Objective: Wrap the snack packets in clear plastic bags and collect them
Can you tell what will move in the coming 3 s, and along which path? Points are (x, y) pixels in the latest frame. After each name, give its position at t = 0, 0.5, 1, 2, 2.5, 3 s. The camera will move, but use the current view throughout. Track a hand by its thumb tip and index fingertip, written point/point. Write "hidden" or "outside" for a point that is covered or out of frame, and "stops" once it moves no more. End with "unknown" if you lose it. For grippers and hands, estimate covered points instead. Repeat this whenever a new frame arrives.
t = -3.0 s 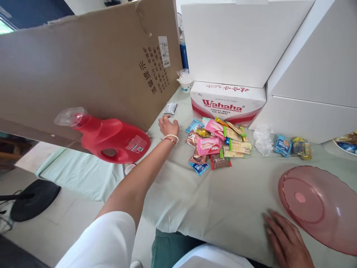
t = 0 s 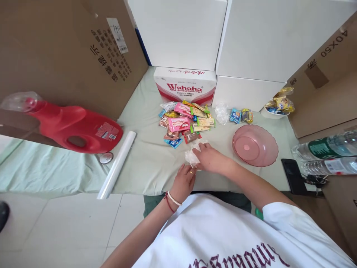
white paper bowl with blue pattern: (196, 159) (198, 154) (200, 160) (210, 163) (314, 119) hidden
crumpled bunch of clear plastic bags: (193, 154) (198, 151) (203, 148) (216, 107) stops
left hand: (193, 173)/(201, 167) (184, 175)/(195, 166) (184, 172)/(192, 162) (198, 174)/(203, 173) (176, 168)/(175, 160) (173, 170)/(172, 164)
right hand: (196, 165)/(194, 152) (193, 158)/(194, 154) (205, 156)/(203, 147) (224, 175)/(216, 165) (311, 130)/(309, 129) (296, 90)/(297, 89)

